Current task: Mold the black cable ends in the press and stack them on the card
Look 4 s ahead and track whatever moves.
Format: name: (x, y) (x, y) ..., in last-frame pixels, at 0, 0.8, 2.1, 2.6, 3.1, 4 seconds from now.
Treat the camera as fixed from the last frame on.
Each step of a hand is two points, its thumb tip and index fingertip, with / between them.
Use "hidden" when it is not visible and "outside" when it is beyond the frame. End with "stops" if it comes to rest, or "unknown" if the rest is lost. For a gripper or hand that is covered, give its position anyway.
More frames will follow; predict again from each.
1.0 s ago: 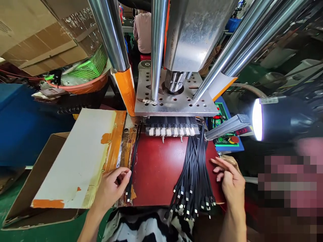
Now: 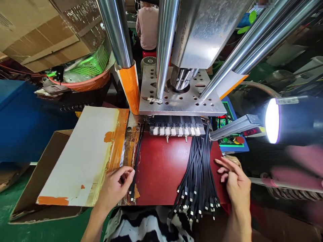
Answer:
batch of black cables with molded ends: (175, 121) (175, 121) (175, 121) (168, 113) (174, 133) (202, 223)
left hand: (133, 171)/(134, 173) (133, 171)/(133, 173) (132, 172)/(133, 175) (132, 173)/(133, 175) (130, 175)/(132, 176) outside
right hand: (227, 173)/(219, 159) (226, 172)/(219, 159) (216, 153)/(210, 145) (184, 113)/(181, 107) unknown

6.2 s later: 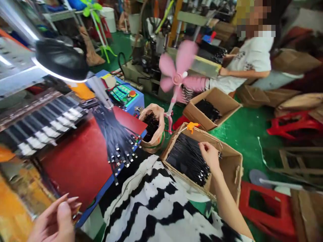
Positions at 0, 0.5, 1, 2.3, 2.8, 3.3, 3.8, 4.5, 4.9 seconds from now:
black smartphone: (174, 162) (174, 163) (176, 163) (125, 174) (121, 177) stops
right hand: (198, 141)/(196, 146) (174, 166)/(175, 161) (177, 160)/(179, 163) (137, 187)/(132, 158) (141, 176)/(132, 157) (139, 175)/(128, 161) (139, 178)/(126, 161) (139, 172)/(127, 160) (138, 167)/(123, 158)

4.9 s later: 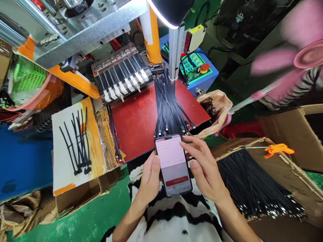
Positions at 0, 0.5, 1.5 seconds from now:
right hand: (188, 162)/(178, 144) (192, 166)/(179, 161) (194, 163)/(182, 155)

